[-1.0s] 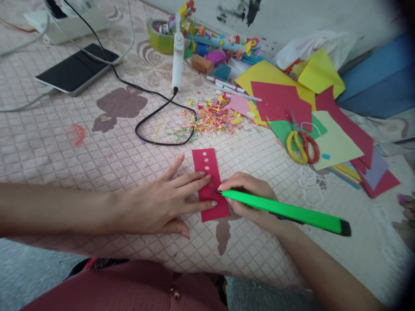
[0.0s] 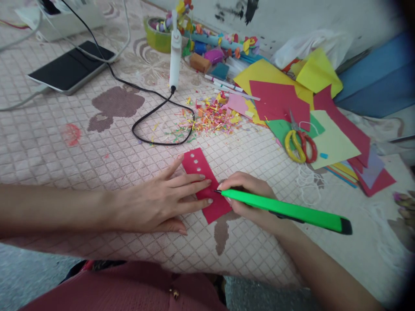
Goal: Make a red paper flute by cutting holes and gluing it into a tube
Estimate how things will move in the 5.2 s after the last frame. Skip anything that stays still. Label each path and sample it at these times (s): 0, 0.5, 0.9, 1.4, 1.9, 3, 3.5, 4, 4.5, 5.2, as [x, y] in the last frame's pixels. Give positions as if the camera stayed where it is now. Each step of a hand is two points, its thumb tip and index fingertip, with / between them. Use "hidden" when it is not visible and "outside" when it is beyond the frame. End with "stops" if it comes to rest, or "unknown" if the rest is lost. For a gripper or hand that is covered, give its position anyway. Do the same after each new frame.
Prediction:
green utility knife: [284, 209] [284, 217] [286, 221] [288, 225] [285, 235] [285, 253] [297, 209] [305, 187] [308, 162] [305, 171]
left hand: [190, 228]/[211, 204] [190, 234]/[210, 205] [190, 234]/[210, 206] [189, 230]/[212, 204] [191, 230]/[212, 204] [190, 226]/[211, 204] [196, 208]/[210, 192] [190, 174]/[198, 170] [234, 178]/[239, 173] [221, 103]/[220, 97]
right hand: [226, 194]/[220, 192] [228, 194]/[221, 192] [228, 196]/[221, 193] [228, 196]/[221, 192] [227, 200]/[222, 193] [226, 204]/[224, 196] [243, 186]/[242, 182] [254, 165]/[255, 158] [276, 143]/[275, 142] [268, 155]/[266, 152]

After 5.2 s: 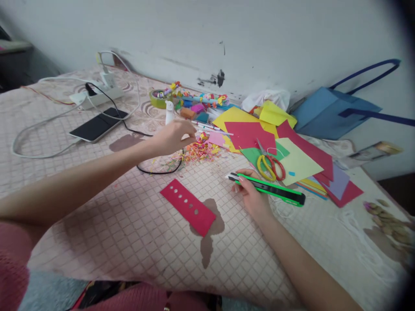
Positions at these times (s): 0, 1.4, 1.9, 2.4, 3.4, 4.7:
red paper strip with holes: [187, 206] [191, 207] [190, 196] stops
green utility knife: [267, 187] [250, 200] [249, 197] [247, 200] [245, 211] [245, 201]
left hand: [199, 143]/[200, 139] [190, 211]/[200, 202] [189, 251]/[207, 220] [178, 245]/[203, 228] [179, 236]/[197, 218] [178, 225]/[194, 204]
right hand: [239, 177]/[239, 175] [220, 204]/[219, 193] [221, 198]/[218, 191] [221, 206]/[215, 199] [213, 212]/[208, 205] [211, 203]/[210, 197]

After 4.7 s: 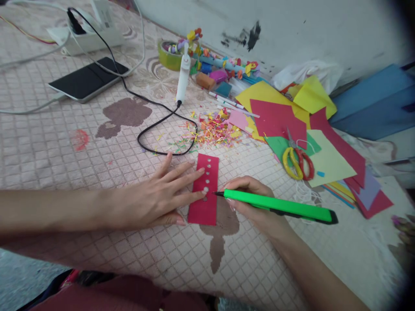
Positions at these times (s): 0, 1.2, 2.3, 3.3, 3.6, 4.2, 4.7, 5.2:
green utility knife: [277, 205] [268, 212] [266, 207] [266, 210] stops
left hand: [185, 218]/[206, 197] [178, 234]/[207, 222] [178, 234]/[208, 222] [172, 232]/[208, 219] [174, 236]/[206, 218] [177, 236]/[205, 221] [178, 244]/[206, 217] [177, 242]/[204, 219]
right hand: [227, 199]/[227, 190] [221, 212]/[212, 206] [222, 214]/[210, 205] stops

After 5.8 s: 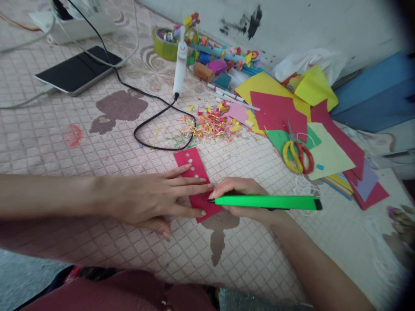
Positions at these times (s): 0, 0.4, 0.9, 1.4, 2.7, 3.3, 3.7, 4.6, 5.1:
red paper strip with holes: [197, 184] [195, 184] [193, 185] [193, 185] [189, 185] [184, 188] [181, 191] [180, 195] [182, 199]
green utility knife: [266, 202] [266, 201] [265, 203] [267, 203] [267, 199] [269, 203] [271, 206] [273, 211] [272, 211]
left hand: [175, 239]/[205, 216] [174, 242]/[205, 217] [173, 246]/[205, 216] [176, 244]/[204, 218] [175, 241]/[205, 215] [174, 241]/[206, 218] [182, 250]/[208, 217] [179, 250]/[210, 218] [180, 210]/[201, 212]

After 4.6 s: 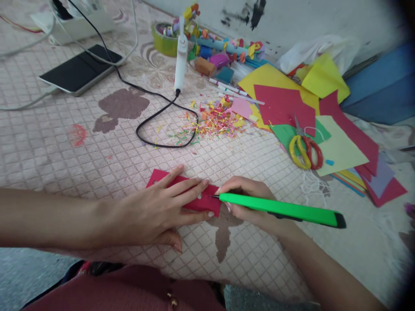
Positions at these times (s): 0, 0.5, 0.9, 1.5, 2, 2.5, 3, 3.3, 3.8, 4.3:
red paper strip with holes: [184, 193] [186, 197] [187, 195] [183, 198] [185, 199] [185, 201] [184, 202] [184, 205] [183, 207] [184, 212]
green utility knife: [279, 208] [279, 209] [280, 212] [281, 216] [281, 215] [283, 217] [286, 222] [283, 218] [284, 222] [281, 216]
left hand: [184, 247]/[214, 216] [184, 207]/[205, 210] [184, 200]/[204, 208] [184, 181]/[186, 186] [187, 216]/[207, 214] [183, 221]/[210, 213] [182, 229]/[211, 214] [181, 234]/[210, 218] [179, 213]/[209, 215] [182, 219]/[212, 215]

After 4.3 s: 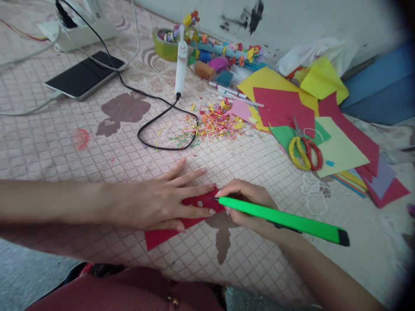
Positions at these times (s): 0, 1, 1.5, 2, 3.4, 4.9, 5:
red paper strip with holes: [185, 213] [185, 216] [185, 216] [185, 219] [184, 221] [196, 228] [197, 227]
green utility knife: [281, 218] [283, 222] [286, 224] [286, 225] [286, 225] [287, 224] [289, 224]
left hand: [183, 221]/[213, 217] [176, 206]/[212, 216] [179, 209]/[211, 216] [181, 213]/[210, 214] [181, 213]/[210, 216] [188, 230]/[215, 217] [187, 227]/[213, 216]

